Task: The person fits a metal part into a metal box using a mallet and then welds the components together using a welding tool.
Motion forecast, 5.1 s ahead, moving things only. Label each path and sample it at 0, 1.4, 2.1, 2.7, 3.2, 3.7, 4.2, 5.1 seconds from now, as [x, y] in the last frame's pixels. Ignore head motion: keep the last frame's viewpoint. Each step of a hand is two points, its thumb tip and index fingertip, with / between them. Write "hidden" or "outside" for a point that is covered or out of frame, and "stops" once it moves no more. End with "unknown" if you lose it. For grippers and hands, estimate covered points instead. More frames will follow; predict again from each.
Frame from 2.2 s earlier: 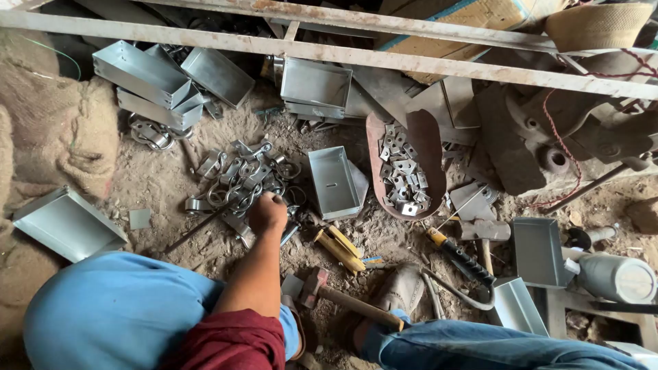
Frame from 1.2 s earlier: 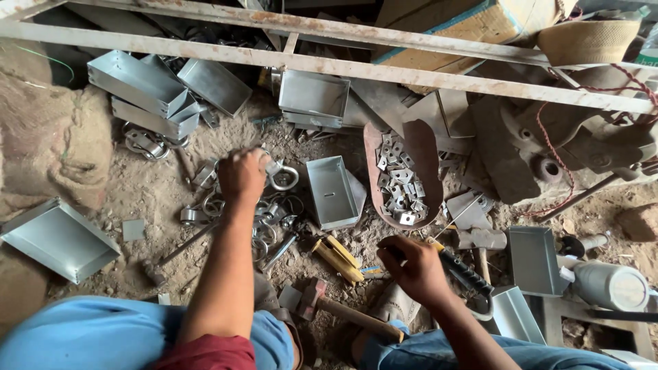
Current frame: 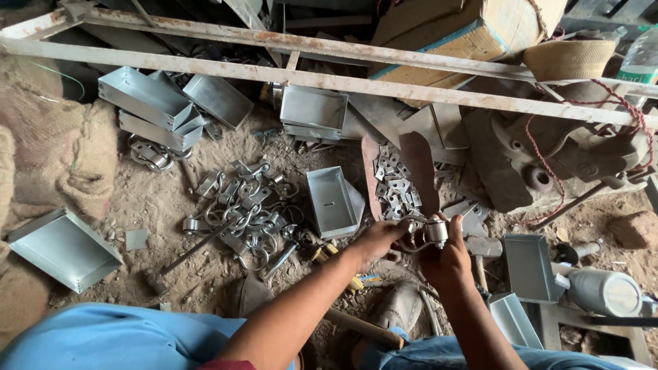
slotted metal box: [332, 202] [358, 209] [355, 208] [354, 209] [351, 208] [354, 204] [350, 206] [348, 204]
metal latch with ring: [425, 233] [347, 193] [347, 194] [349, 195] [352, 192] [353, 196] [349, 196] [347, 192]
wooden-handled mallet: [355, 324] [355, 324] [342, 312] [432, 187] [380, 213] [442, 172] [398, 192] [388, 202]
left hand: [405, 221]/[407, 231] [348, 169]/[345, 171] [349, 170]/[344, 174] [350, 172]/[343, 174] [349, 171]/[343, 175] [351, 172]/[344, 175] [347, 171]/[342, 180] [348, 167]/[343, 169]
right hand: [460, 218]/[435, 214] [362, 247]/[363, 235] [357, 324]/[358, 318] [437, 224]/[430, 241] [384, 232]/[392, 255] [432, 205]/[424, 219] [399, 212]/[401, 235] [395, 221]/[402, 248]

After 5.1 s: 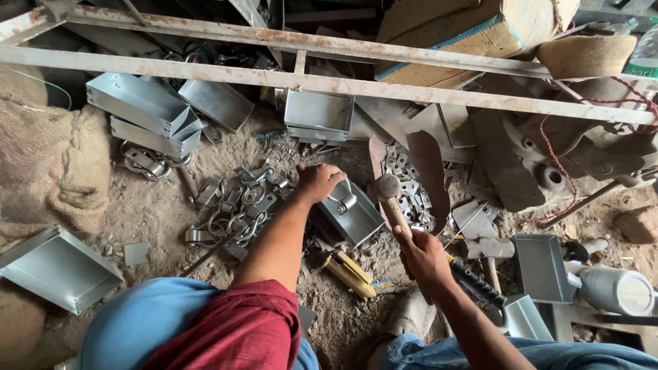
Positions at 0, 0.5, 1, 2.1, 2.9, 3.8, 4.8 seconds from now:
slotted metal box: [351, 214] [352, 216] [353, 208] [347, 213] [343, 215] [347, 220] [338, 210]
metal latch with ring: [345, 199] [345, 201] [348, 195] [341, 200] [340, 202] [341, 205] [339, 217]
wooden-handled mallet: [396, 214] [456, 192] [392, 210] [377, 201] [371, 203] [370, 212] [432, 265]
left hand: [346, 175]/[341, 176] [347, 177]/[342, 180] [345, 178]/[340, 178] [343, 178]/[339, 178] [338, 181]/[336, 181] [339, 183]/[336, 185] [342, 238]/[336, 239]
right hand: [397, 229]/[404, 255] [449, 222]/[438, 237] [386, 231]/[394, 254] [377, 218]/[381, 243] [368, 216]/[371, 244] [371, 227]/[372, 247] [437, 275]/[438, 305]

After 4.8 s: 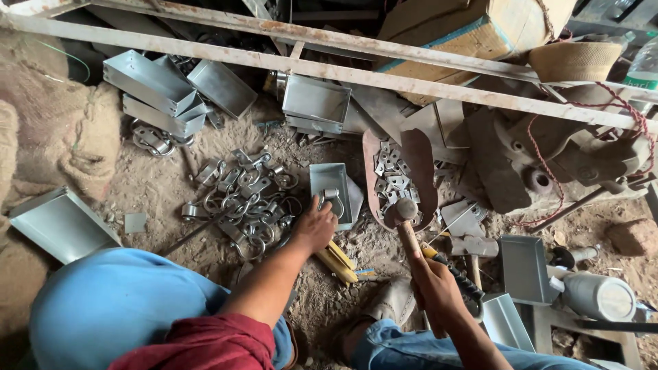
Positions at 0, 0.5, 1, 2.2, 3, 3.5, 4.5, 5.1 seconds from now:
slotted metal box: [331, 193] [329, 192] [330, 192] [329, 189] [326, 181] [318, 186] [315, 194] [321, 192]
metal latch with ring: [332, 200] [330, 202] [333, 199] [330, 199] [332, 193] [334, 189] [328, 186] [335, 184]
wooden-handled mallet: [411, 242] [367, 180] [341, 185] [346, 187] [378, 244] [336, 311] [344, 317] [344, 317]
yellow and black welding electrode holder: [459, 279] [459, 279] [459, 279] [459, 279] [459, 279] [459, 279] [459, 279] [445, 261]
left hand: [333, 220]/[328, 221] [339, 226]/[336, 215] [341, 228]/[334, 219] [340, 225]/[331, 220] [334, 202]/[328, 207] [282, 164]/[292, 180] [276, 170]/[285, 190] [283, 165]/[292, 184]
right hand: [416, 253]/[415, 282] [386, 204]/[381, 227] [354, 205]/[358, 227] [359, 205]/[366, 229] [395, 263]/[406, 271] [358, 315]/[360, 315] [422, 256]/[429, 249] [446, 266]/[450, 259]

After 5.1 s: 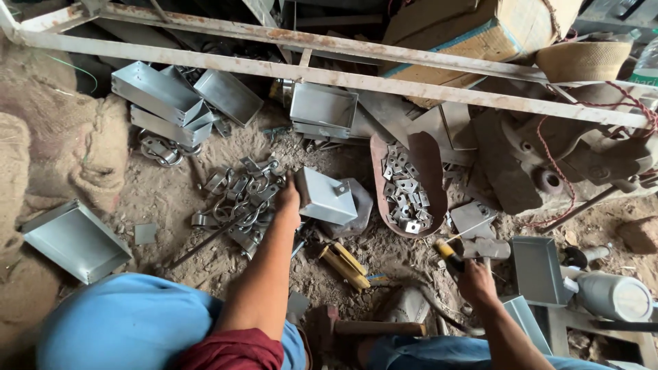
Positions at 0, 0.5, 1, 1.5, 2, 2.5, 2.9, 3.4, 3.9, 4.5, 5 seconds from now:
slotted metal box: [326, 197] [328, 193] [332, 191] [344, 202] [331, 202] [326, 203] [322, 201] [322, 201] [328, 203] [317, 197] [332, 185]
metal latch with ring: [340, 189] [346, 187] [352, 190] [335, 192] [319, 191] [316, 196] [314, 195] [314, 195] [319, 189] [324, 198] [336, 194]
yellow and black welding electrode holder: [456, 264] [453, 230] hidden [532, 253] [549, 244] [516, 231] [508, 227] [516, 216] [513, 216] [546, 238] [571, 244]
left hand: [287, 172]/[296, 190] [292, 168]/[299, 192] [312, 157]/[315, 187] [335, 183]/[326, 185] [310, 185]/[306, 178] [300, 187]/[296, 190] [307, 193]/[298, 206] [302, 197]/[288, 207] [310, 190]/[301, 192] [350, 220]/[341, 211] [331, 178]/[319, 181]
right hand: [457, 268]/[460, 260] [459, 244]/[465, 226] [427, 254]/[444, 238] [450, 250]/[470, 243] [450, 255]/[469, 247] [448, 259]/[466, 251] [446, 259]/[465, 250] [445, 258]/[462, 251] [445, 256]/[461, 246] stops

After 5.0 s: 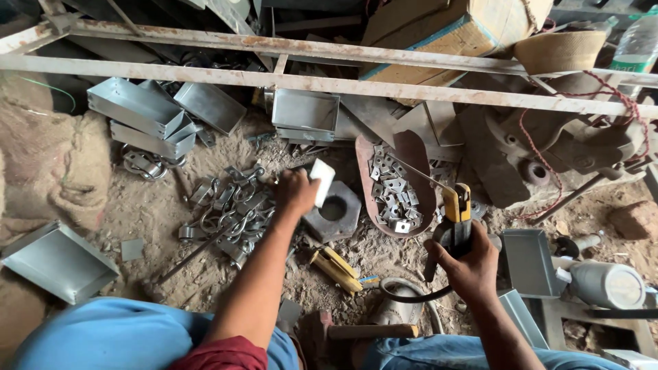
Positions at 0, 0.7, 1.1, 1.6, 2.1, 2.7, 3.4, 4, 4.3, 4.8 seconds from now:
metal latch with ring: [323, 191] [340, 184] [339, 186] [338, 186] [338, 186] [337, 186] hidden hidden [340, 185] [339, 186]
yellow and black welding electrode holder: [456, 222] [426, 234] [403, 245] [412, 249] [403, 245] [400, 247] [406, 254] [402, 244] [411, 241] [401, 243]
left hand: [316, 176]/[304, 180] [286, 163]/[291, 182] [286, 164]/[291, 186] stops
right hand: [429, 243]/[447, 229] [405, 260]/[417, 234] [388, 268]/[403, 250] [392, 271]/[403, 244] [383, 270]/[399, 248] [379, 270]/[397, 254] [388, 273]/[405, 255] [384, 270]/[398, 254] [389, 264]/[403, 246] [381, 269]/[397, 251]

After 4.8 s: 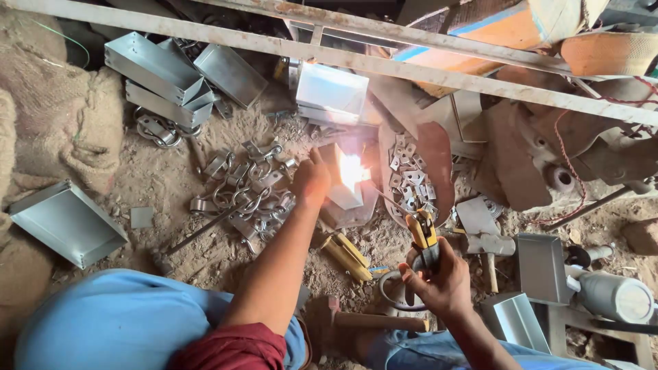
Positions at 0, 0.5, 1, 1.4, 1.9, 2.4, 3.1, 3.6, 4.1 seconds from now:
slotted metal box: [339, 177] [339, 177] [338, 177] [338, 177] [338, 178] [339, 178] [339, 182] [337, 186] [333, 190]
metal latch with ring: [361, 174] [360, 175] [361, 175] [361, 175] hidden hidden [351, 167] [348, 170] hidden
yellow and black welding electrode holder: [425, 245] [425, 246] [424, 245] [430, 244] [425, 244] [425, 244] [446, 245] [422, 246] [415, 247]
left hand: [314, 149]/[314, 167] [315, 149]/[313, 167] [315, 150]/[313, 167] [312, 148]/[311, 165] [317, 152]/[309, 160] [313, 148]/[313, 167] [296, 166]/[296, 176] [295, 172]/[304, 176] [295, 173]/[306, 177]
right hand: [401, 268]/[419, 252] [404, 268]/[422, 252] [403, 267]/[421, 245] [407, 266]/[424, 242] [403, 269]/[421, 251] [405, 267]/[423, 247] [420, 266]/[432, 244] [402, 268]/[413, 252] [396, 271]/[413, 258]

